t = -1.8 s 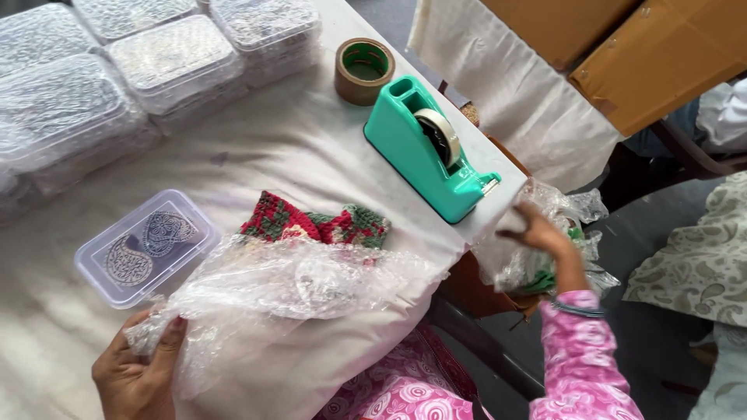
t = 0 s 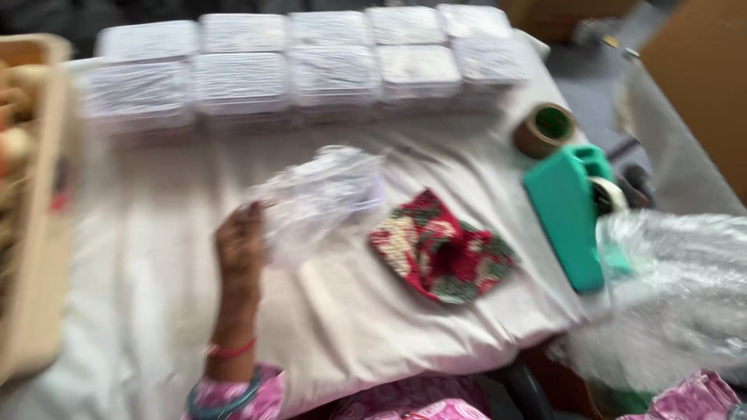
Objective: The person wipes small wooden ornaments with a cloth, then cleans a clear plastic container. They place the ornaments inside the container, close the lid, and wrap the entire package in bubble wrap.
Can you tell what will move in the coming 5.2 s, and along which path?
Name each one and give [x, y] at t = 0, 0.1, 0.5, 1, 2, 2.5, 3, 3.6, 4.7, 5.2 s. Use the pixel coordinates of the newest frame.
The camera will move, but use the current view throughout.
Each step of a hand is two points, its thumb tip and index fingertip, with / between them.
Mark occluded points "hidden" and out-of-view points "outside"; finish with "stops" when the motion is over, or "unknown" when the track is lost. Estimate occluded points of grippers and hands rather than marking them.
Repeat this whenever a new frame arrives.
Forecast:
small bubble wrap sheet: [313, 201] [313, 197] [304, 203] [295, 208] [372, 228] [368, 175] [317, 194] [340, 204] [353, 227] [371, 186]
large crumpled bubble wrap sheet: hidden [719, 340] [663, 359] [612, 343] [657, 354] stops
left hand: [256, 211]/[272, 209] [245, 211]/[254, 209] unknown

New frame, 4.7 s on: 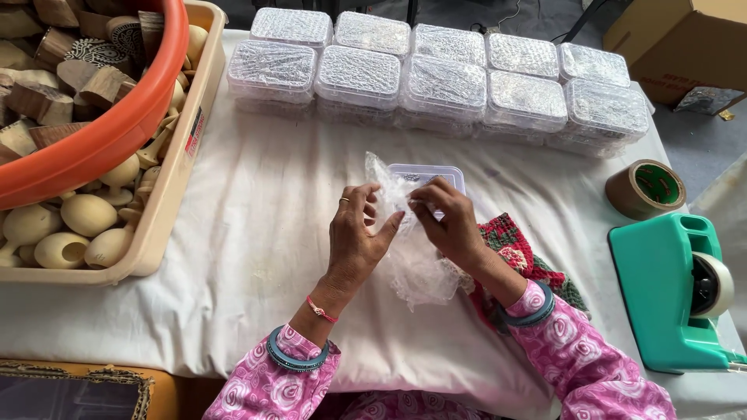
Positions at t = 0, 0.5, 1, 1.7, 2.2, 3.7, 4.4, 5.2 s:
small bubble wrap sheet: [409, 233] [432, 195] [418, 225] [368, 228] [370, 228] [400, 209] [407, 224] [415, 181]
red and green knitted cloth: [511, 266] [511, 266] [511, 266] [511, 266] [511, 266] [511, 266] [569, 250] [567, 250]
left hand: [400, 213]/[379, 190] [356, 192]/[353, 197] [411, 222]/[365, 162] [357, 190]/[349, 190] [360, 192]/[350, 193] [323, 195]/[331, 182] [350, 190]/[358, 192] [369, 154]/[362, 157]
right hand: [412, 202]/[412, 195] [486, 149]/[483, 156] [438, 173]/[435, 177] [382, 235]/[401, 212] [398, 224]/[403, 216] [479, 162]/[482, 160] [517, 250]/[527, 215] [477, 167]/[490, 150]

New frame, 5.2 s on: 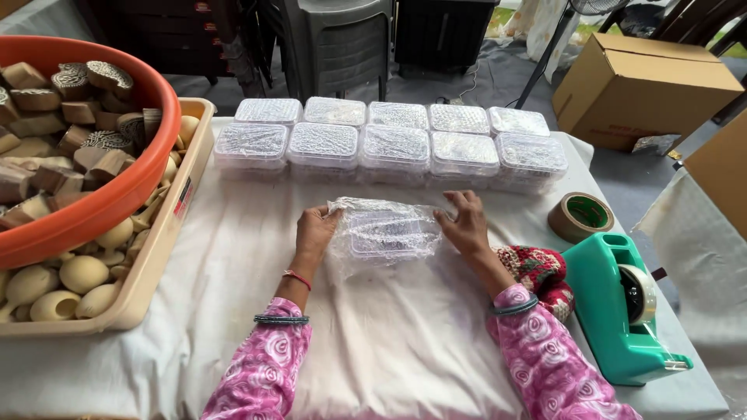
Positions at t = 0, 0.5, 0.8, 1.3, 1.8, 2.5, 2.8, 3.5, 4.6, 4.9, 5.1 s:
small bubble wrap sheet: [385, 228] [373, 228] [366, 234] [365, 235] [372, 235] [372, 229] [366, 225] [378, 234] [392, 242] stops
left hand: [343, 208]/[338, 211] [338, 207]/[337, 206] [318, 203]/[317, 199] [343, 207]/[336, 186] [350, 207]/[341, 201] [350, 206]/[345, 215] [333, 202]/[331, 211] [387, 236]/[391, 223] [392, 252]/[392, 219] [395, 275]/[391, 218] [399, 267]/[392, 219]
right hand: [436, 210]/[445, 195] [391, 255]/[393, 204] [385, 274]/[380, 219] [383, 221]/[386, 194] [362, 204]/[359, 198] [380, 178]/[380, 188] [393, 178]/[393, 174] [432, 255]/[436, 249] [439, 324]/[438, 322] [438, 230]/[438, 210] [428, 226]/[426, 215]

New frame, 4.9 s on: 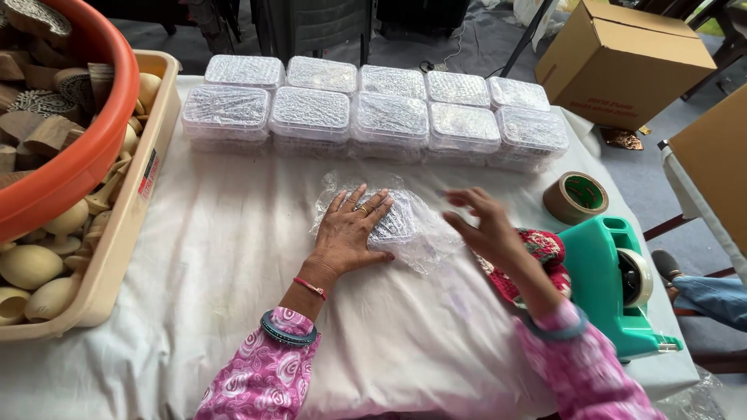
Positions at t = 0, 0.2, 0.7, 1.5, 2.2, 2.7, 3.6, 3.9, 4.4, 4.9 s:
small bubble wrap sheet: [391, 222] [390, 221] [408, 215] [386, 219] [388, 225] [395, 229] [385, 221] [389, 217] [412, 258] [386, 227]
left hand: [395, 262]/[391, 199] [400, 253]/[391, 201] [396, 236]/[397, 204] [435, 198]/[435, 193] [422, 178]/[415, 188] [389, 197]/[392, 184] [360, 294]/[362, 226] [343, 242]/[336, 206] [351, 274]/[344, 218] [332, 206]/[307, 183]
right hand: [444, 215]/[444, 193] [426, 207]/[424, 194] [479, 188]/[485, 196] [447, 212]/[462, 179] [478, 241]/[470, 229] [450, 254]/[444, 226] [435, 240]/[434, 234] [457, 205]/[455, 194] [451, 203]/[452, 201] [417, 183]/[427, 190]

